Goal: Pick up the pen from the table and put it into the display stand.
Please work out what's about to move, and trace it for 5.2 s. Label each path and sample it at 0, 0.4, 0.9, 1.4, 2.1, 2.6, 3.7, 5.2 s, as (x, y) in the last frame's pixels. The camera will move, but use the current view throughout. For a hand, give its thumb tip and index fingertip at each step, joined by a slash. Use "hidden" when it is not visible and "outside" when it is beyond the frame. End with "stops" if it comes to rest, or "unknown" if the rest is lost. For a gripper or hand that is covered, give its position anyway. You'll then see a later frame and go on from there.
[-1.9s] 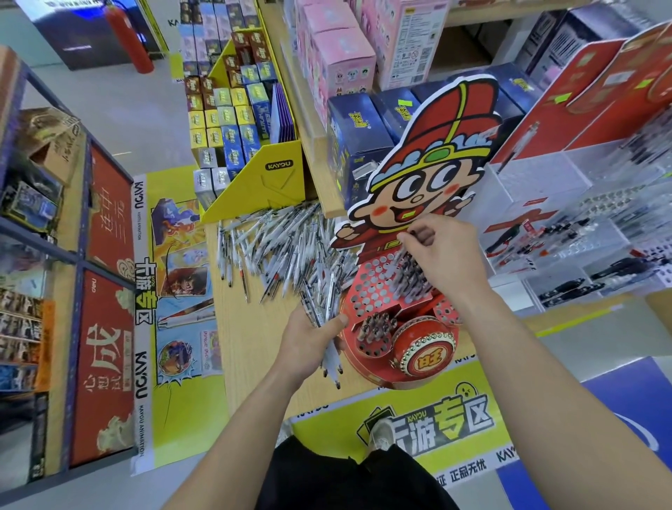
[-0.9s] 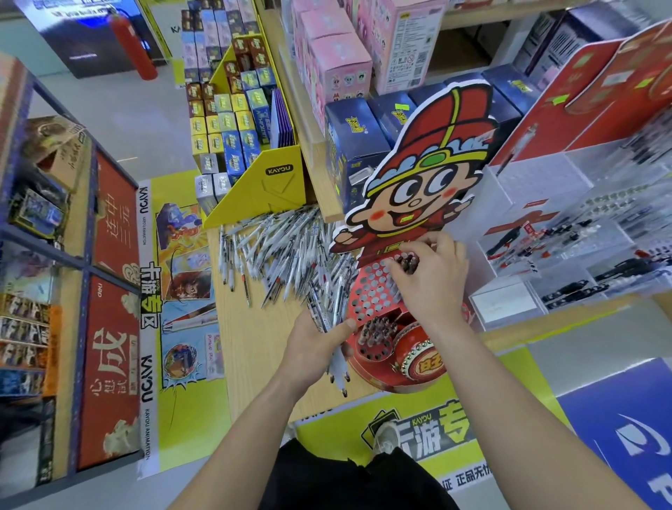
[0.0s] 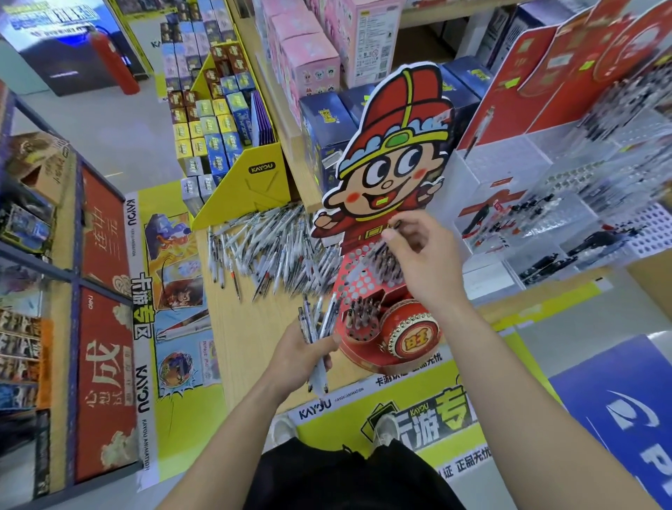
bunch of pens: (316, 345) (314, 348) (315, 346) (317, 349) (323, 348) (304, 350) (316, 338) (334, 342)
black-tipped pen: (390, 244) (391, 314) (375, 320) (373, 319) hidden hidden hidden hidden
black-tipped pen: hidden hidden hidden hidden (338, 315) (378, 313) (372, 326) hidden
left hand: (340, 336)/(330, 341) (334, 336)/(324, 335) (335, 333)/(328, 332) (335, 334)/(329, 335) (342, 329)/(347, 324) (320, 338)/(312, 335) (331, 324)/(325, 321) (352, 330)/(355, 330)
right hand: (386, 231)/(388, 224) (397, 297)/(394, 291) (379, 317)/(380, 310) (374, 317)/(379, 314) (346, 311)/(346, 296) (390, 297)/(384, 287) (379, 325)/(371, 318) (355, 307)/(361, 295)

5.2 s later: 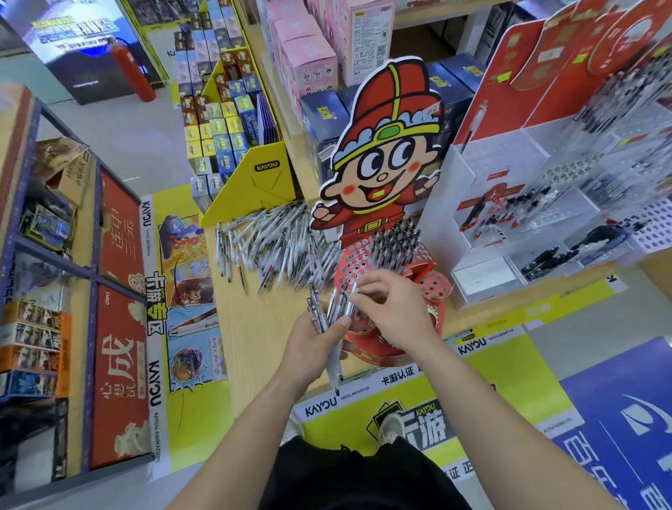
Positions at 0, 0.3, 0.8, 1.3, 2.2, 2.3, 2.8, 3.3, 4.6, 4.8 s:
bunch of pens: (330, 328) (318, 325) (460, 291) (603, 250) outside outside outside outside outside outside
white pen: (348, 306) (369, 296) (543, 257) outside outside outside outside outside hidden hidden
left hand: (347, 316)/(350, 316) (334, 308)/(338, 311) (481, 276)/(469, 294) (615, 252)/(611, 271) outside outside outside outside outside outside
right hand: (350, 294)/(356, 283) (382, 268)/(381, 253) (550, 233)/(549, 219) outside outside outside outside outside outside outside

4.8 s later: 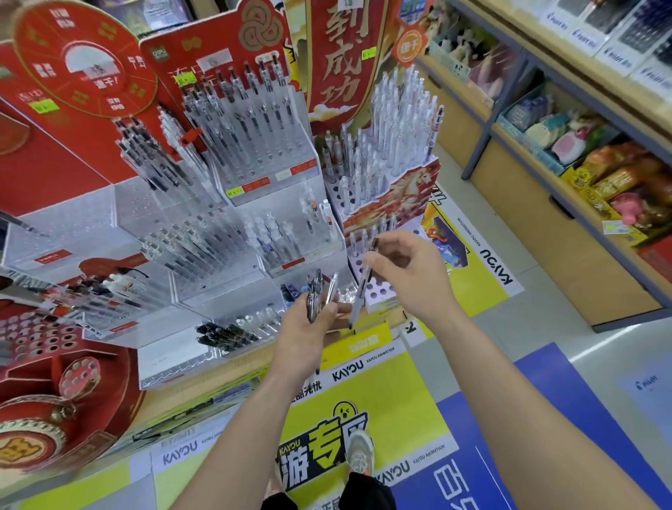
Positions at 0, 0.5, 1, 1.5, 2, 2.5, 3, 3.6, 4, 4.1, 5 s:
bunch of pens: (318, 303) (151, 374) outside outside outside outside outside outside outside outside (323, 282)
black-tipped pen: (362, 284) (182, 345) outside outside outside outside outside hidden hidden hidden hidden
white pen: hidden hidden hidden hidden hidden hidden hidden outside outside outside (410, 215)
left hand: (332, 303)/(339, 296) (159, 365)/(172, 369) outside outside outside outside outside outside outside outside (337, 283)/(335, 301)
right hand: (366, 255)/(371, 247) (156, 313)/(159, 303) outside outside outside outside outside outside outside outside (417, 209)/(416, 198)

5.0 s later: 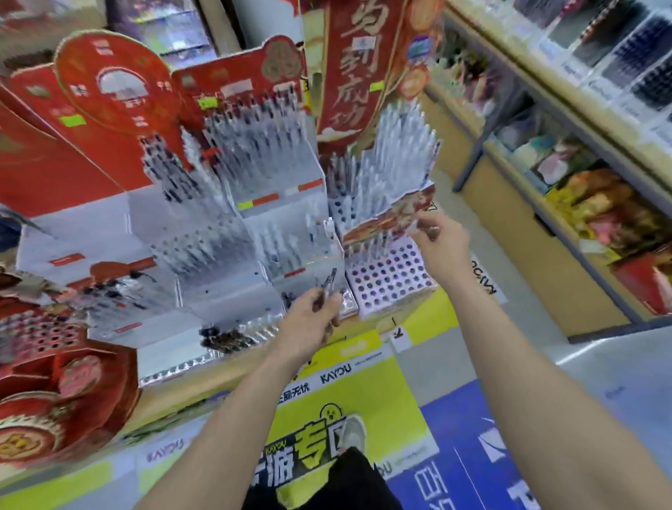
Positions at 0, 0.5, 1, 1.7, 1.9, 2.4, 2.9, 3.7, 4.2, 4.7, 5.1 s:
bunch of pens: (324, 293) (335, 281) (337, 283) (332, 286) (329, 287) hidden hidden hidden hidden hidden hidden
black-tipped pen: hidden hidden hidden hidden hidden (233, 320) outside outside outside outside outside
black-tipped pen: hidden hidden hidden hidden hidden (219, 299) outside outside outside stops
left hand: (337, 295)/(335, 312) (340, 284)/(349, 283) (340, 289)/(347, 295) (337, 294)/(347, 295) (333, 290)/(341, 286) (229, 317)/(240, 310) outside outside outside outside outside
right hand: (412, 229)/(412, 218) (415, 228)/(410, 219) (416, 232)/(410, 220) (403, 240)/(401, 236) (392, 240)/(396, 235) (236, 288)/(246, 290) outside outside outside outside outside

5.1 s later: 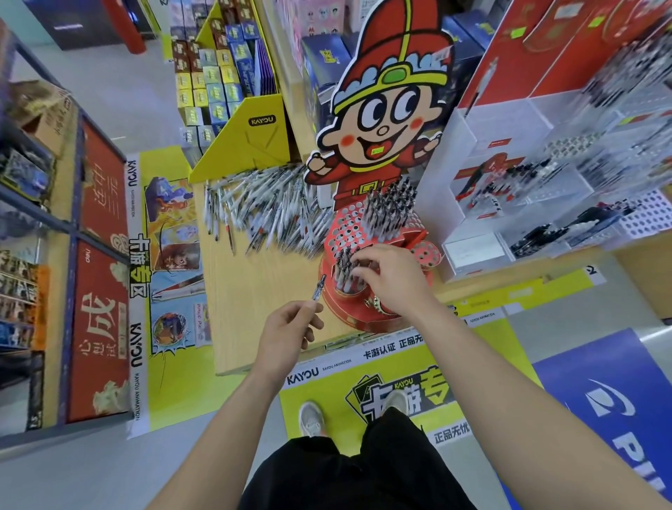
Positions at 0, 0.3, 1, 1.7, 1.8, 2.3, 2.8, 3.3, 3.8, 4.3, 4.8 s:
black-tipped pen: (317, 292) (314, 291) (339, 288) (361, 271) (361, 271) (359, 274) (354, 273) (354, 276) (354, 276) hidden hidden
left hand: (311, 303)/(323, 312) (308, 303)/(320, 309) (333, 297)/(344, 294) (346, 306)/(333, 276) (346, 307)/(334, 278) (338, 303)/(333, 280) (337, 270)/(332, 263) (344, 264)/(335, 259) (344, 272)/(341, 271) (321, 272)/(317, 267) (243, 245)/(225, 209)
right hand: (355, 268)/(352, 262) (348, 280)/(347, 273) (344, 273)/(342, 257) (366, 265)/(364, 259) (366, 265)/(364, 259) (361, 267)/(360, 261) (358, 270)/(356, 263) (358, 280)/(356, 273) (355, 278)/(356, 270) (353, 271)/(355, 250) (283, 220)/(294, 192)

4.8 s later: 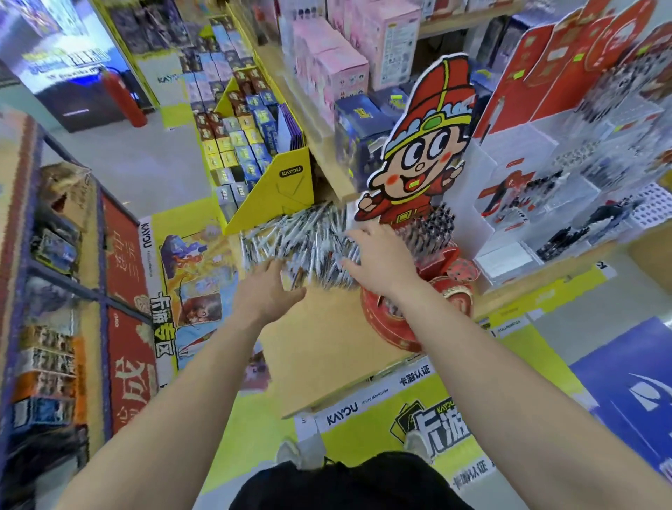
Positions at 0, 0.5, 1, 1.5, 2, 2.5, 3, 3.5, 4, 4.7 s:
left hand: (305, 284)/(281, 254) (264, 276)/(240, 244) (271, 249)/(247, 234) (289, 250)/(286, 234) (269, 256)/(255, 237) (273, 253)/(266, 237) (283, 246)/(280, 229) (286, 249)/(283, 232) (293, 260)/(276, 237) (268, 257)/(265, 240)
right hand: (344, 256)/(347, 230) (300, 274)/(322, 245) (306, 241)/(335, 228) (301, 254)/(319, 242) (307, 258)/(335, 248) (302, 265)/(326, 249) (289, 261)/(310, 241) (297, 264)/(317, 248) (284, 280)/(307, 254) (272, 274)/(296, 249)

